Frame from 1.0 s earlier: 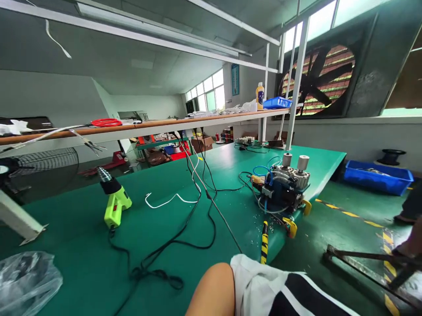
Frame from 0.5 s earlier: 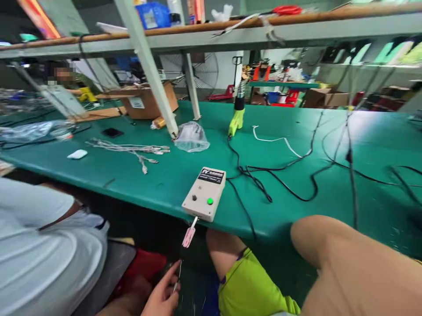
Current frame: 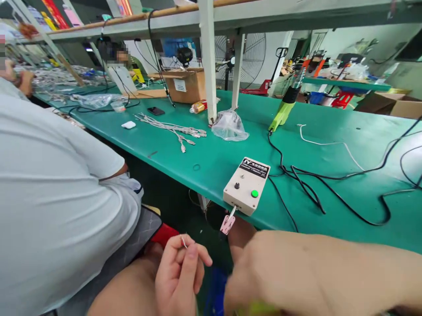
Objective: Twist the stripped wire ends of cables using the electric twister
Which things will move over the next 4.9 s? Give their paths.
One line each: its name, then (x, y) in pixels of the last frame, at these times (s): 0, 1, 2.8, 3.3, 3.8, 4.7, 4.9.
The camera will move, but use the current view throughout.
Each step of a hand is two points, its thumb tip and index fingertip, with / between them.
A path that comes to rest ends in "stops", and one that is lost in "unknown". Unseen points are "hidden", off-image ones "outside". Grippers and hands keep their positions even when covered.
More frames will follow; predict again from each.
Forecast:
grey cable with stripped coloured wires: (185, 247) (217, 279) (200, 256) (200, 261) (201, 267) (209, 264) (210, 262)
left hand: (193, 243)/(192, 246) (222, 277)/(231, 282) (203, 252)/(202, 255) unknown

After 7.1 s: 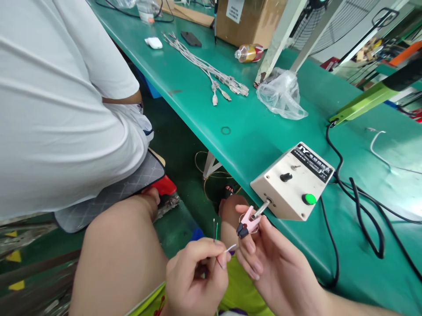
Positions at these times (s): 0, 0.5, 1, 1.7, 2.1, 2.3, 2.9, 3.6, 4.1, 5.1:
grey cable with stripped coloured wires: (218, 252) (218, 243) (226, 258) (218, 254) (220, 241) (222, 240) (227, 239) (222, 257) (231, 264) (227, 249)
left hand: (215, 250)/(222, 253) (218, 244)/(220, 248) (229, 271)/(228, 281) (214, 255)/(218, 262) (220, 243)/(221, 248) (222, 241)/(223, 247) (225, 242)/(227, 248) (221, 260)/(225, 266) (226, 265)/(234, 274) (218, 255)/(228, 253)
right hand: (260, 211)/(239, 207) (260, 210)/(238, 209) (237, 278)/(229, 275) (262, 225)/(231, 256) (262, 206)/(237, 208) (262, 208)/(238, 210) (266, 213)/(232, 219) (239, 257)/(231, 259) (241, 257)/(237, 267) (260, 213)/(238, 211)

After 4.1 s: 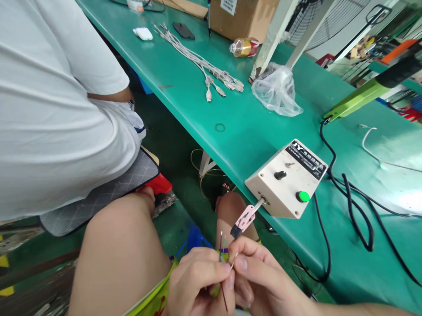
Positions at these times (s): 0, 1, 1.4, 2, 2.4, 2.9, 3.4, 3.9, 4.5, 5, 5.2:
grey cable with stripped coloured wires: (225, 264) (221, 250) (223, 246) (225, 241) (223, 241) (223, 243) (220, 261) (228, 270) (215, 256) (216, 253) (215, 253)
left hand: (220, 265)/(228, 275) (211, 256)/(222, 254) (212, 256)/(227, 253) (214, 246)/(234, 252) (218, 241)/(229, 249) (218, 249)/(229, 254) (213, 269)/(223, 271) (228, 290)/(235, 289) (216, 261)/(222, 262) (211, 259)/(222, 262) (212, 264)/(221, 263)
right hand: (234, 258)/(231, 267) (254, 212)/(233, 210) (254, 211)/(234, 212) (254, 213)/(235, 210) (255, 214)/(234, 210) (252, 266)/(229, 236) (231, 266)/(221, 257) (232, 260)/(229, 264) (230, 273)/(225, 266) (230, 263)/(229, 266) (230, 261)/(228, 264)

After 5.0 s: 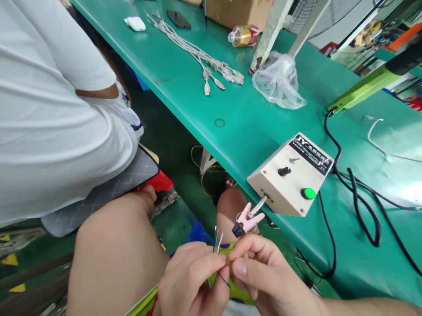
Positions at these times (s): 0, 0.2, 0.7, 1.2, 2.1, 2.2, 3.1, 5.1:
grey cable with stripped coloured wires: (218, 254) (217, 253) (213, 254) (204, 244) (220, 235) (220, 235) (219, 250) (218, 248)
left hand: (213, 259)/(225, 262) (215, 265)/(224, 264) (205, 259)/(220, 265) (205, 249)/(212, 252) (220, 242)/(226, 242) (221, 243)/(227, 242) (221, 260)/(228, 264) (220, 267)/(225, 263)
right hand: (234, 265)/(233, 266) (233, 263)/(231, 264) (226, 271)/(226, 268) (257, 220)/(236, 207) (261, 210)/(238, 203) (263, 217)/(236, 202) (234, 255)/(230, 260) (236, 267)/(232, 263)

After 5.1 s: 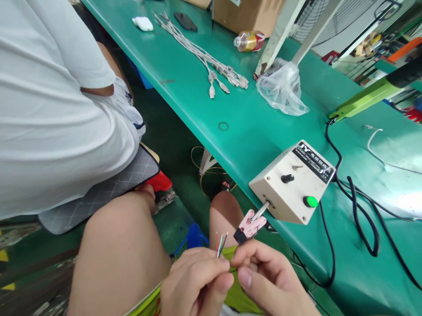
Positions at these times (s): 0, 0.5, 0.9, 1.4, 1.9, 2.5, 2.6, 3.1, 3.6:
grey cable with stripped coloured wires: (220, 253) (222, 269) (219, 264) (221, 265) (213, 252) (219, 238) (219, 238) (218, 239) (212, 247)
left hand: (222, 273)/(226, 269) (229, 295)/(229, 281) unknown
right hand: (238, 273)/(233, 269) (243, 295)/(241, 282) (248, 270)/(245, 275) (239, 283)/(237, 274) (258, 221)/(241, 248) (261, 211)/(238, 216) (261, 212)/(238, 216) (255, 286)/(238, 263) (244, 286)/(227, 271)

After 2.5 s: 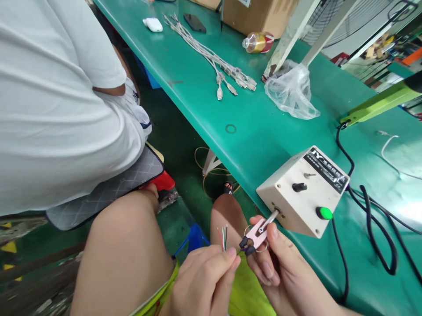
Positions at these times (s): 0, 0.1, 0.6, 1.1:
grey cable with stripped coloured wires: (225, 246) (225, 246) (225, 247) (218, 256)
left hand: (230, 259)/(234, 256) (229, 259)/(234, 256) (230, 260)/(236, 255) (222, 269)/(228, 265)
right hand: (270, 220)/(246, 223) (270, 221)/(246, 223) (263, 300)/(244, 274) (250, 299)/(233, 281)

